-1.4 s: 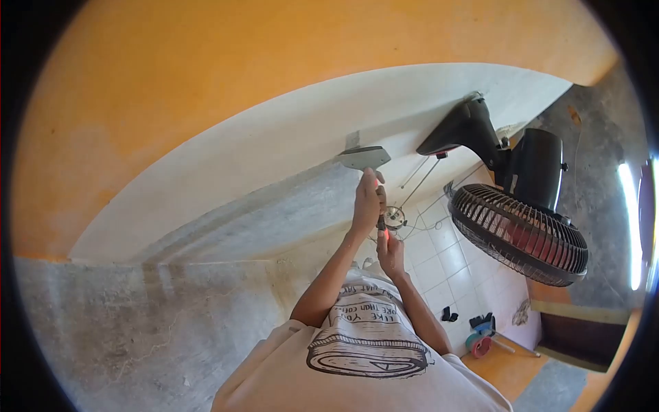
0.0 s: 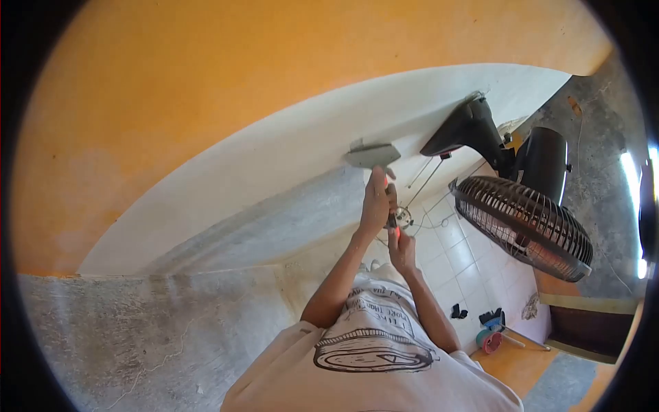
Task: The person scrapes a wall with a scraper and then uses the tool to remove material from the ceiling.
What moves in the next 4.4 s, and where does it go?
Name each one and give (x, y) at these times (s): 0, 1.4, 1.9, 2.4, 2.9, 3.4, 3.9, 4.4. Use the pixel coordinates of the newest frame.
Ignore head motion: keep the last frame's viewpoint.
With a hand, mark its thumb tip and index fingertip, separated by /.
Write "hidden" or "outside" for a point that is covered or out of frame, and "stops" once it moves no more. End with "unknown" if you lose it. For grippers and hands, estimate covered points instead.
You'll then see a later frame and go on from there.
left hand: (376, 168)/(392, 182) (375, 167)/(393, 183) (377, 160)/(395, 176) (385, 160)/(401, 178) (385, 162)/(400, 179) stops
right hand: (390, 229)/(391, 232) (390, 230)/(392, 241) (390, 226)/(392, 238) (393, 229)/(394, 240) (395, 236)/(390, 243) (398, 240)/(395, 243) stops

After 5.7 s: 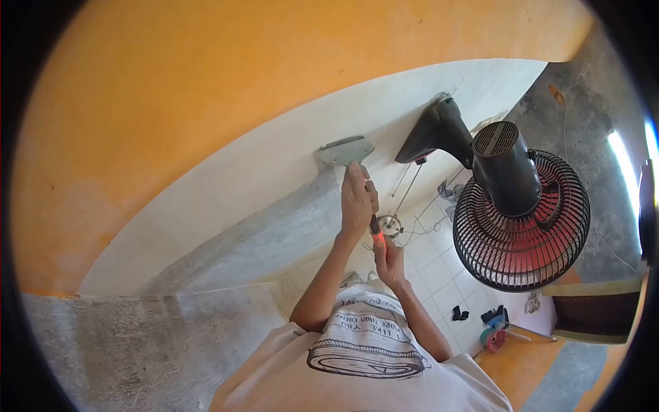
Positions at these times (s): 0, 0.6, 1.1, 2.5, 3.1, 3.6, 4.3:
gray scraper with red and black handle: (348, 153) (351, 162) (348, 152) (348, 161) (347, 161) (310, 206) (270, 248)
left hand: (352, 162)/(366, 179) (354, 169)/(368, 185) (352, 162)/(365, 177) (351, 168)/(364, 185) (353, 170)/(366, 183) (308, 215)/(333, 221) (277, 259)/(299, 258)
right hand: (377, 241)/(378, 251) (375, 246)/(376, 254) (375, 241)/(375, 250) (373, 248)/(372, 256) (374, 247)/(372, 254) (364, 259)/(369, 270) (335, 289)/(341, 294)

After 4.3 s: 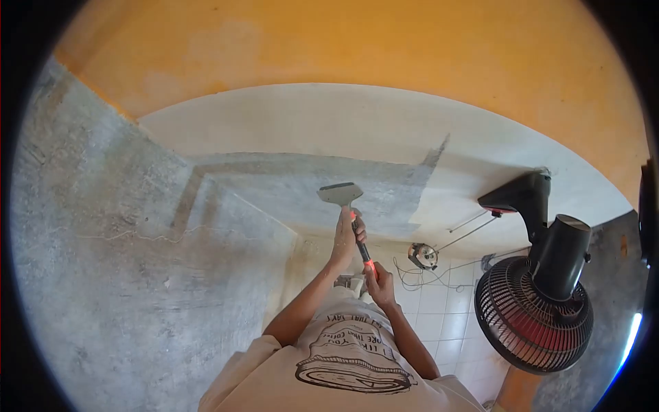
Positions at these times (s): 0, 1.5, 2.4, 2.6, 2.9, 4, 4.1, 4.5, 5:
gray scraper with red and black handle: (342, 196) (295, 141) (309, 159) (313, 170) (305, 164) (289, 166) (280, 163) (275, 160) (259, 156)
left hand: (345, 206)/(361, 218) (285, 151)/(299, 165) (306, 167)/(320, 183) (310, 174)/(324, 190) (300, 169)/(317, 184) (287, 172)/(303, 188) (277, 166)/(293, 182) (272, 165)/(291, 181) (262, 161)/(278, 171)
right hand: (367, 266)/(366, 274) (320, 217)/(323, 229) (334, 228)/(338, 237) (335, 231)/(340, 243) (331, 227)/(336, 241) (323, 231)/(329, 249) (316, 231)/(322, 249) (320, 224)/(329, 240) (315, 217)/(322, 223)

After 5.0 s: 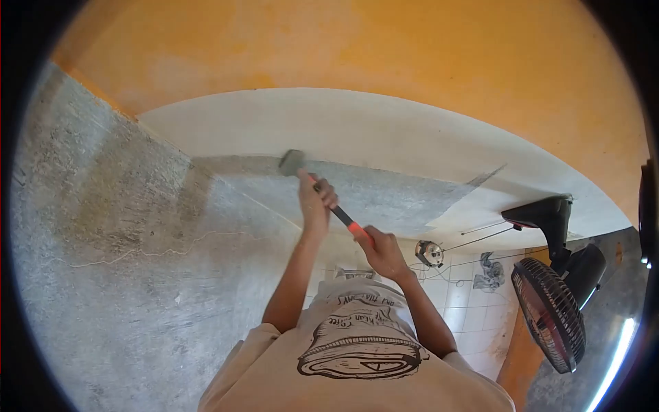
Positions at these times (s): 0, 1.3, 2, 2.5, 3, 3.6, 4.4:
gray scraper with red and black handle: (295, 165) (450, 192) (430, 185) (472, 190) (478, 195) (484, 192) (487, 192)
left hand: (299, 171)/(318, 183) (465, 203)/(466, 217) (442, 196)/(446, 212) (478, 205)/(475, 220) (489, 209)/(481, 224) (492, 208)/(488, 223) (491, 211)/(488, 225)
right hand: (361, 236)/(364, 240) (477, 254)/(466, 261) (450, 248)/(440, 261) (453, 256)/(439, 270) (457, 264)/(444, 280) (459, 264)/(445, 278) (463, 264)/(450, 279)

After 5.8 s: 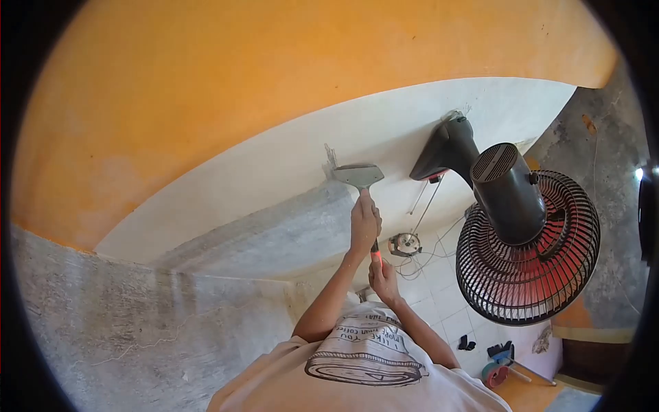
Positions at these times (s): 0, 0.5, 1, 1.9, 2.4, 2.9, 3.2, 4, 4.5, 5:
gray scraper with red and black handle: (359, 177) (358, 181) (355, 175) (359, 183) (357, 186) (361, 187) (359, 191) (361, 180) (354, 182) (358, 174)

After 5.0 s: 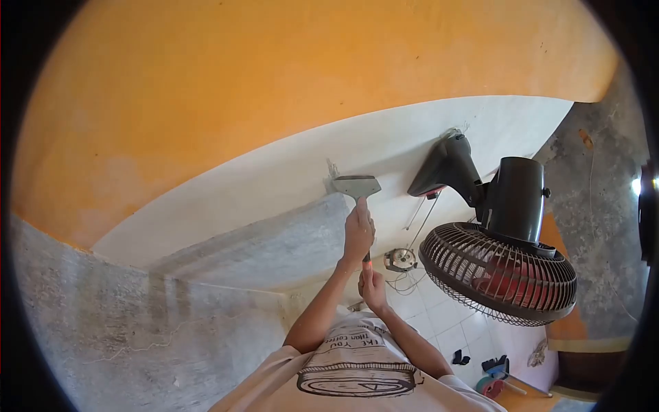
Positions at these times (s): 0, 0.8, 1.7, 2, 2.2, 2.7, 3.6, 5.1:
gray scraper with red and black handle: (357, 188) (355, 194) (356, 183) (357, 191) (359, 175) (361, 182) (355, 194) (362, 178)
left hand: (360, 200)/(365, 223) (358, 205)/(366, 228) (359, 194)/(365, 220) (360, 199)/(365, 224) (364, 187)/(367, 213) (363, 195)/(364, 218) (356, 206)/(356, 226) (360, 187)/(363, 214)
right hand: (368, 266)/(365, 286) (368, 271)/(367, 291) (368, 264)/(365, 286) (366, 270)/(362, 291) (368, 261)/(363, 284) (360, 264)/(356, 285) (351, 267)/(344, 286) (361, 261)/(356, 284)

